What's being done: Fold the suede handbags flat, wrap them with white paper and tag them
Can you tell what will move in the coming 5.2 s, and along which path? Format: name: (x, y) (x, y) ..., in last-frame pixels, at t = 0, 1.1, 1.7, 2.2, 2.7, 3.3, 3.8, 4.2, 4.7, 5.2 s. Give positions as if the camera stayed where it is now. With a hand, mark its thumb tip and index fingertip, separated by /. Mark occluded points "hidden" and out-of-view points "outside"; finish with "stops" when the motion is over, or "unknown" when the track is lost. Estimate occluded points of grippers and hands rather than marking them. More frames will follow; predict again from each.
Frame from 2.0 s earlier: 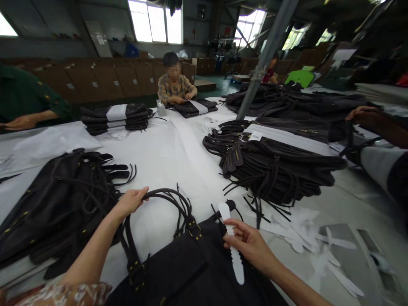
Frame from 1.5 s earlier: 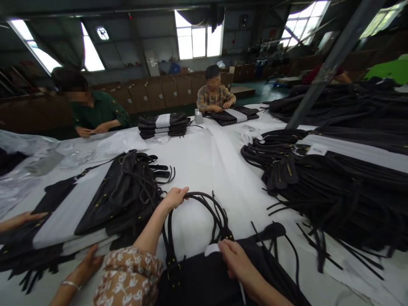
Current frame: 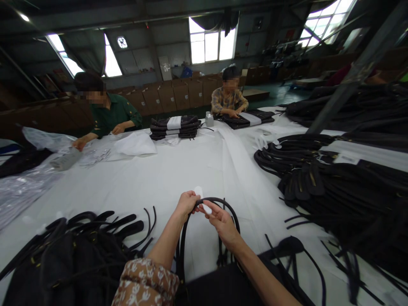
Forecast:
dark suede handbag: (226, 287) (218, 287) (204, 250) hidden hidden (223, 281) (224, 288) (226, 288) outside outside
white handle tie strip: (202, 200) (201, 192) (207, 186) hidden hidden (197, 192) (194, 197) stops
left hand: (202, 194)/(201, 198) (201, 183)/(200, 185) (195, 180)/(201, 181) unknown
right hand: (204, 214)/(203, 205) (202, 187)/(204, 196) unknown

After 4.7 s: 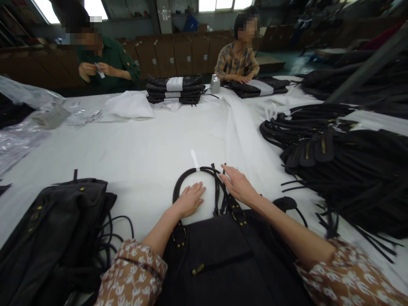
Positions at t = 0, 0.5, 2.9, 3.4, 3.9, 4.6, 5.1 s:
dark suede handbag: (226, 265) (222, 293) outside outside outside outside outside
left hand: (201, 196)/(203, 185) outside/(203, 276) unknown
right hand: (221, 175)/(219, 166) (243, 257)/(234, 236) outside outside outside outside outside

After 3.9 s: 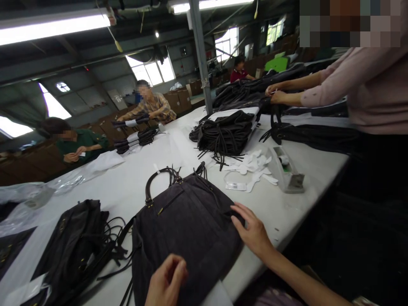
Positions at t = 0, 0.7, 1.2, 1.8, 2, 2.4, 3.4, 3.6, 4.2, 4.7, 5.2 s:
dark suede handbag: (185, 238) (186, 218) (191, 210) (188, 206) (187, 206) (186, 204) (184, 199) (183, 202) (181, 204) (181, 210) (179, 216)
left hand: (184, 259)/(186, 265) (209, 184)/(207, 188) (195, 185)/(197, 191) (202, 181)/(200, 188) (199, 178)/(196, 185) (199, 165)/(197, 173) (193, 166)/(191, 176) (195, 168)/(191, 177) (178, 164)/(174, 173) (192, 183)/(178, 173) (181, 188)/(176, 187)
right hand: (233, 218)/(229, 208) (229, 203)/(222, 198) (215, 171)/(209, 172) (201, 188)/(195, 185) (201, 184)/(196, 182) (200, 182)/(195, 181) (201, 185)/(194, 180) (196, 198)/(191, 189) (189, 187)/(189, 192) (185, 186)/(185, 187) (194, 190)/(199, 202)

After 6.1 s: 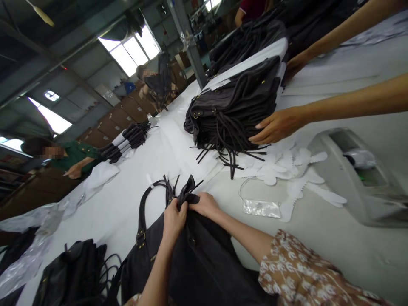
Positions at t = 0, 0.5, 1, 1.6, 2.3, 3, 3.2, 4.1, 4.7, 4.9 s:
dark suede handbag: (185, 268) (192, 272) (189, 277) (182, 291) (180, 292) outside outside outside outside outside
left hand: (187, 202)/(183, 210) (190, 184)/(193, 194) (185, 209)/(181, 212) (212, 259)/(198, 237) (198, 239)/(193, 222) (208, 232)/(203, 215) (212, 228)/(205, 213) (206, 257)/(216, 234) (240, 300)/outside (234, 283)/outside
right hand: (188, 207)/(195, 203) (192, 209)/(198, 209) (217, 232)/(217, 231) (251, 208)/(236, 198) (213, 254)/(200, 243) outside outside outside/(245, 294) (226, 282)/(231, 281) (226, 278)/(233, 288)

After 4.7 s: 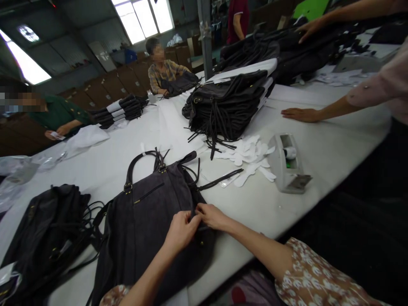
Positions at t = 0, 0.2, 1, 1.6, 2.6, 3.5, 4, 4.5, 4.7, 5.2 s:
dark suede handbag: (153, 234) (152, 236) (155, 233) (158, 236) (143, 240) (143, 240) (140, 227) (137, 220) (134, 217) (138, 214)
left hand: (201, 214)/(195, 227) (200, 205)/(194, 222) (186, 208)/(183, 193) (190, 208)/(191, 194) outside outside (82, 284)/(85, 277) (86, 259)/(107, 256) (87, 248)/(104, 246) (99, 251)/(104, 246)
right hand: (194, 213)/(197, 214) (194, 213)/(198, 218) (196, 217)/(192, 211) (200, 189)/(193, 184) (138, 276)/(138, 271) outside (106, 218)/(98, 227) (104, 213)/(107, 216) (98, 216)/(104, 218) (109, 211)/(101, 219)

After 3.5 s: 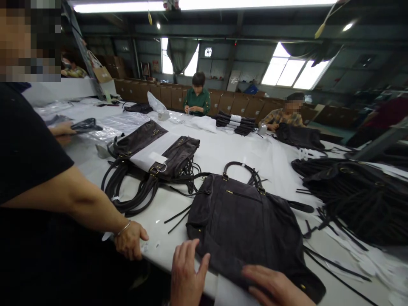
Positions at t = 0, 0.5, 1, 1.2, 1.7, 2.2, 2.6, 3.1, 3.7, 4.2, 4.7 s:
dark suede handbag: (245, 229) (236, 217) (232, 209) (232, 205) (231, 205) (231, 196) (230, 195) (227, 195) (225, 191) (231, 202) (230, 200)
left hand: (203, 254)/(199, 240) (198, 212)/(189, 207) (201, 199)/(205, 210) (207, 194)/(213, 203) (199, 200)/(199, 200) unknown
right hand: (253, 290)/(240, 274) (219, 187)/(209, 186) (224, 184)/(220, 187) (222, 183)/(220, 187) (221, 184)/(212, 184) (216, 177)/(214, 181) (211, 181)/(213, 182) (201, 176)/(206, 181) (203, 175)/(196, 176) (212, 180)/(213, 181) (211, 182)/(210, 181)

